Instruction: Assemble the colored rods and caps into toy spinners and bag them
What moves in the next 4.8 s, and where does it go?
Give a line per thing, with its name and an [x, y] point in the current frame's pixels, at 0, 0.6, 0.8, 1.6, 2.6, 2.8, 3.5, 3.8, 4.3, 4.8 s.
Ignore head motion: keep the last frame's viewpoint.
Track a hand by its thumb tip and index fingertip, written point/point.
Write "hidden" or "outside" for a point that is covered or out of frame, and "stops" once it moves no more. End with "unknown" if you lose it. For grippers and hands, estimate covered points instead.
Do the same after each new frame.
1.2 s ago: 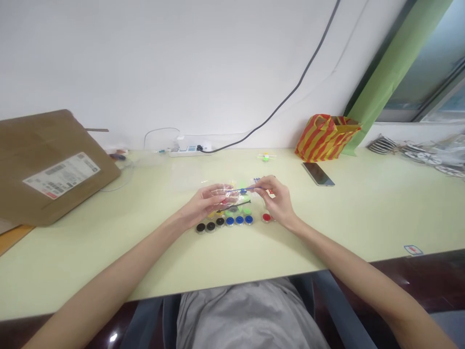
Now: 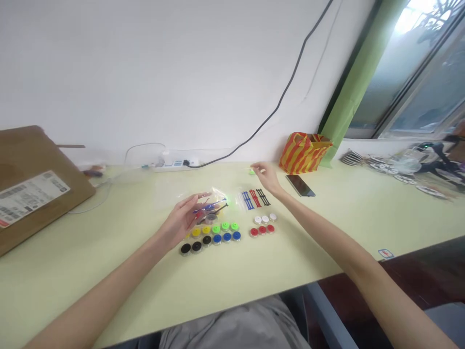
clear plastic bag of spinners: [208, 208] [206, 210] [205, 209] [214, 212] [221, 224] [219, 221] [222, 226] [221, 229] [210, 216] [191, 204]
blue spinner: [211, 208] [207, 207] [206, 206] [213, 212] [220, 220] [218, 217] [220, 227] [220, 231] [212, 211] [189, 203]
green spinner: [252, 173] [248, 171] [247, 169] [247, 197] [227, 216] [225, 212] [226, 213] [219, 218] [206, 206] [189, 191]
left hand: [202, 197]/[211, 195] [198, 197]/[207, 195] [203, 200]/[206, 193] [215, 215]/[215, 205] [221, 226]/[225, 214] [218, 221]/[221, 209] [222, 233]/[226, 211] [222, 236]/[228, 213] [214, 209]/[216, 202] [190, 190]/[192, 189]
right hand: [254, 171]/[250, 171] [254, 171]/[252, 174] [256, 170]/[252, 172] [254, 193]/[250, 197] [240, 216]/[230, 215] [241, 210]/[238, 206] [245, 206]/[246, 210] [237, 214]/[238, 218] [253, 182]/[248, 179] [256, 171]/[254, 173]

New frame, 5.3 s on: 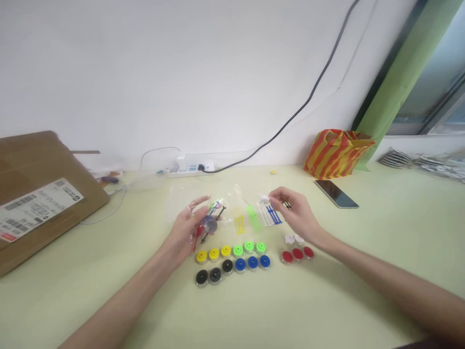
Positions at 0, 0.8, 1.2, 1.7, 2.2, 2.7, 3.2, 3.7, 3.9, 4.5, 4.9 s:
clear plastic bag of spinners: [211, 219] [228, 233] [236, 243] [231, 239] [239, 248] [215, 227] [213, 227] [229, 233] [232, 231] [237, 243] [241, 245]
green spinner: [212, 208] [225, 219] [234, 226] [229, 225] [231, 231] [208, 211] [215, 216] [223, 222] [220, 219] [229, 227] [230, 229]
white spinner: [263, 199] [283, 213] [262, 238] [249, 242] [246, 249] [217, 221] hidden hidden hidden [241, 244] [243, 246]
yellow spinner: [272, 173] [272, 173] [272, 173] [272, 173] [272, 173] [272, 173] [273, 162] [275, 212] [275, 217] [261, 243] [264, 237]
left hand: [213, 206]/[210, 198] [228, 224]/[227, 211] [245, 239]/[245, 222] [236, 231]/[237, 217] [244, 242]/[244, 222] [222, 210]/[218, 205] [218, 209]/[216, 205] [236, 232]/[235, 217] [234, 229]/[232, 214] [243, 233]/[241, 220] [241, 235]/[242, 225]
right hand: [270, 198]/[269, 203] [278, 215]/[274, 217] [265, 236]/[264, 235] [268, 241]/[250, 238] [268, 237]/[254, 235] [285, 175]/[287, 164] [285, 167]/[280, 171] [292, 205]/[283, 209] [296, 210]/[282, 214] [276, 229]/[270, 237] [280, 226]/[276, 233]

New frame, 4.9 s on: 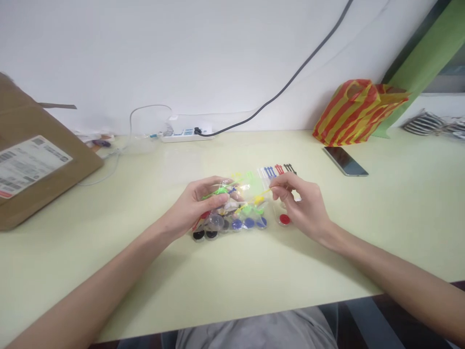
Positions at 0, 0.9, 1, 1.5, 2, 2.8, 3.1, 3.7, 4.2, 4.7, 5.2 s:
clear plastic bag of spinners: [234, 207] [236, 212] [234, 213] [232, 195] [258, 206] [259, 192] [277, 205] [256, 212] [263, 231] [266, 224] [266, 219]
blue spinner: hidden hidden hidden hidden hidden hidden hidden [253, 231] [253, 247] [252, 233] hidden
green spinner: [222, 191] [230, 197] [230, 197] [220, 178] [246, 196] [249, 196] [251, 197] [236, 218] [231, 238] [236, 226] [242, 220]
white spinner: [231, 205] [240, 207] [240, 209] hidden hidden hidden hidden hidden hidden hidden hidden
yellow spinner: [259, 200] [245, 215] [241, 220] [234, 196] [283, 222] [296, 213] [322, 226] [280, 232] [282, 252] [279, 235] [279, 240]
left hand: [234, 196]/[236, 187] [243, 201]/[243, 192] [244, 202]/[244, 192] [227, 185]/[226, 164] [249, 210]/[256, 187] [267, 206]/[268, 166] [290, 205]/[277, 180] [245, 177]/[254, 188] [245, 188]/[243, 182] [245, 183]/[244, 182] [249, 186]/[258, 197]
right hand: [277, 188]/[272, 196] [264, 208]/[268, 211] [261, 214]/[265, 217] [281, 184]/[285, 149] [284, 176]/[286, 159] [267, 118]/[261, 114] [307, 106]/[294, 94] [279, 176]/[272, 188] [291, 183]/[285, 193] [294, 181]/[285, 190] [286, 184]/[281, 186]

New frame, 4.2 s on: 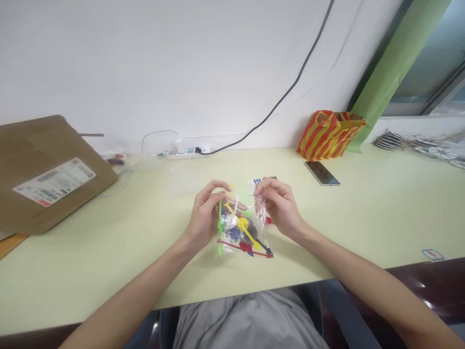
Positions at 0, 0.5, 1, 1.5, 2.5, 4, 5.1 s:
clear plastic bag of spinners: [242, 223] [245, 219] [245, 216] [239, 212] [239, 225] [288, 167] hidden
green spinner: [220, 228] [224, 220] [229, 217] [226, 214] [219, 225] [272, 166] hidden
yellow spinner: [243, 224] [244, 217] [248, 220] [244, 218] [237, 232] [286, 183] hidden
left hand: [230, 193]/[230, 189] [230, 190]/[231, 190] [234, 192]/[242, 201] [233, 192]/[238, 190] [224, 189]/[225, 192] [238, 195]/[236, 183] [227, 186]/[226, 180]
right hand: [260, 189]/[257, 196] [264, 188]/[257, 194] [257, 190]/[255, 192] [249, 189]/[253, 201] [258, 189]/[253, 195] [312, 144]/[310, 155] unknown

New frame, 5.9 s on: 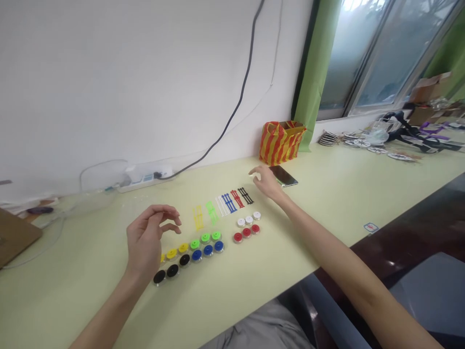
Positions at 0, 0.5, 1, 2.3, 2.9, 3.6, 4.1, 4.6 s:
white round cap: [256, 215] [256, 215] [258, 217] [185, 227] [179, 225] [184, 226] [187, 229] [190, 233]
white plastic rod: [219, 207] [219, 207] [219, 207] [219, 207] [219, 207] [220, 210] [195, 212] [179, 231]
left hand: [167, 210]/[175, 213] [159, 217]/[166, 212] [163, 219]/[170, 210] [187, 232]/[188, 224] [178, 231]/[180, 233] [181, 233]/[181, 236] [182, 237]/[183, 242] [191, 240]/[185, 252]
right hand: [256, 180]/[249, 177] [257, 214]/[259, 209] [259, 219]/[259, 217] [180, 230]/[185, 231] [226, 200]/[225, 202] [218, 205]/[220, 207] [204, 206]/[208, 211] [189, 230]/[192, 235]

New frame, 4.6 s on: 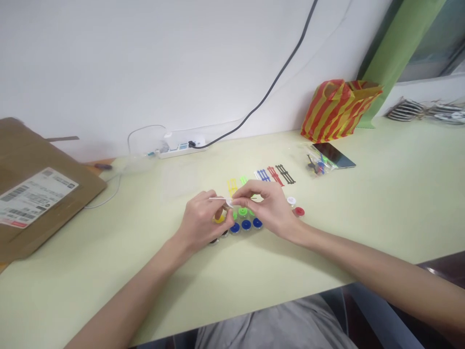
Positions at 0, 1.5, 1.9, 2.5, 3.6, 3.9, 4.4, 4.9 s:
white round cap: [230, 202] [225, 202] [220, 202] [229, 203] [254, 158] stops
white plastic rod: [222, 199] [222, 202] [219, 202] [228, 203] [254, 158] stops
white plastic rod: [257, 180] [257, 180] [257, 180] hidden [256, 183] [249, 202] [246, 191] [245, 191]
left hand: [230, 210]/[224, 220] [224, 203]/[222, 215] [219, 202]/[213, 216] [228, 207]/[226, 216] [228, 207]/[232, 212] [233, 215]/[244, 213] [239, 212]/[243, 199] [228, 201]/[233, 202]
right hand: [231, 199]/[234, 205] [226, 214]/[223, 203] [226, 210]/[219, 202] [229, 205]/[227, 204] [256, 181]/[251, 183] [252, 204]/[251, 205] [248, 191]/[251, 194] [256, 192]/[247, 197]

